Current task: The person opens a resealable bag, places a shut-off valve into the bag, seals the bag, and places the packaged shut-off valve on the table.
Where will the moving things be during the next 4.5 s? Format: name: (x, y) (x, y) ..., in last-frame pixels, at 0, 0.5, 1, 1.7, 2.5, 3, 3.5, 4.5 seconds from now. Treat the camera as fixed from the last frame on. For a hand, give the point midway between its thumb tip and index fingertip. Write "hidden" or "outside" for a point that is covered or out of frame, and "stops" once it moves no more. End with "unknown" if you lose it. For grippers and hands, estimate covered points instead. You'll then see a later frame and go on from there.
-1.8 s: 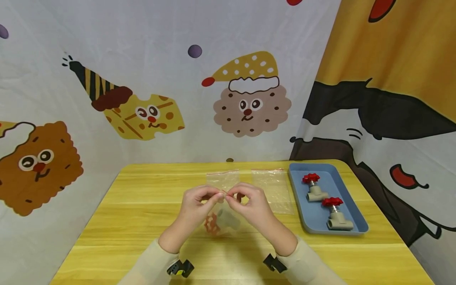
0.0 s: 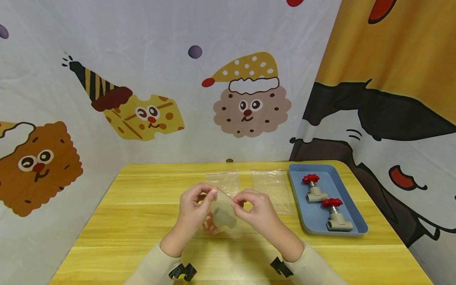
left hand: (217, 193) (216, 192) (212, 191) (210, 189) (206, 187) stops
right hand: (232, 206) (235, 209) (238, 211) (242, 213) (245, 215) stops

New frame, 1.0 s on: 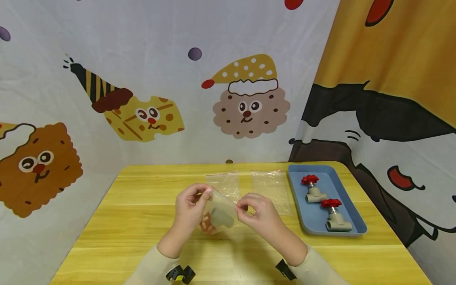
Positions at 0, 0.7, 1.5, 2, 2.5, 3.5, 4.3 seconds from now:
clear resealable bag containing a red-handled valve: (219, 213) (219, 212) (217, 211) (216, 211) (216, 211) (214, 210) (206, 208)
left hand: (212, 191) (209, 189) (205, 188) (204, 186) (204, 186) (204, 186) (196, 185)
right hand: (237, 211) (242, 213) (245, 215) (246, 215) (247, 216) (247, 215) (271, 203)

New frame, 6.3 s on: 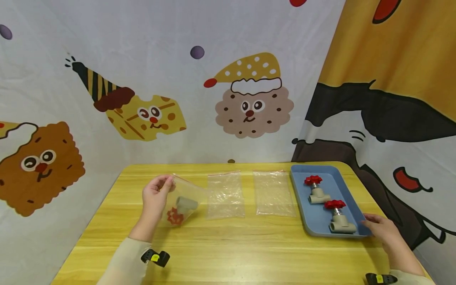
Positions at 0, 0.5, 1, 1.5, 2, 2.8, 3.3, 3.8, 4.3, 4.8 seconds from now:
clear resealable bag containing a red-handled valve: (183, 203) (182, 201) (180, 200) (181, 196) (183, 195) (183, 193) (180, 192) (174, 192) (171, 194) (169, 195)
left hand: (172, 178) (172, 174) (169, 171) (174, 168) (176, 177) (186, 197) (174, 195) (164, 196) (160, 196) (149, 199)

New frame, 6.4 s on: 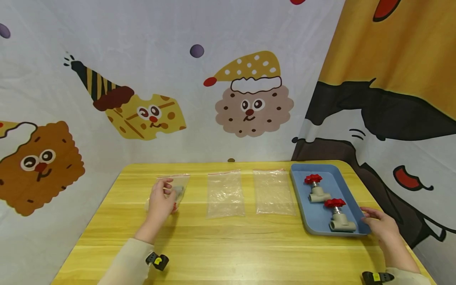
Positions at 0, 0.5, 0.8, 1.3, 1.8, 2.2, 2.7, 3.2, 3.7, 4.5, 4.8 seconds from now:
empty clear resealable bag: (226, 193) (226, 193) (226, 193) (225, 194) (223, 196) (222, 200) (220, 199) (216, 196) (212, 195) (213, 203) (212, 204)
left hand: (174, 186) (208, 192) (213, 197) (211, 200) (205, 200) (207, 199) (207, 192) (206, 183) (204, 179) (209, 181) (210, 182)

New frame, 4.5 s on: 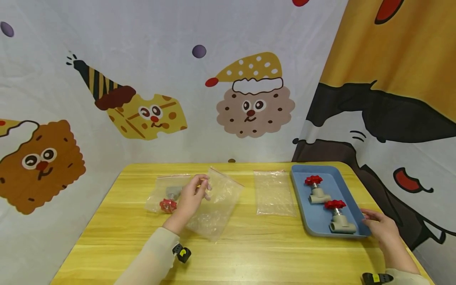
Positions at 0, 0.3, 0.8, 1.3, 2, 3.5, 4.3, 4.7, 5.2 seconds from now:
empty clear resealable bag: (214, 203) (213, 204) (215, 204) (220, 205) (221, 206) (226, 216) stops
left hand: (210, 181) (211, 183) (213, 182) (218, 184) (220, 187) (230, 200) (234, 204) (234, 207) (236, 208)
right hand: (366, 216) (366, 216) (352, 199) (284, 188) (243, 189) (240, 207) stops

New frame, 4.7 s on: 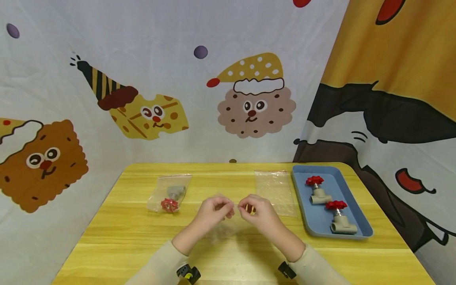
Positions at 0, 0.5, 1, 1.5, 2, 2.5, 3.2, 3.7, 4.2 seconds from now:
left hand: (235, 207) (236, 208) (234, 212) (222, 216) (230, 196) (232, 195) (231, 192) stops
right hand: (240, 209) (239, 209) (242, 208) (255, 204) (252, 205) (247, 202) (239, 211) (235, 213) (234, 212)

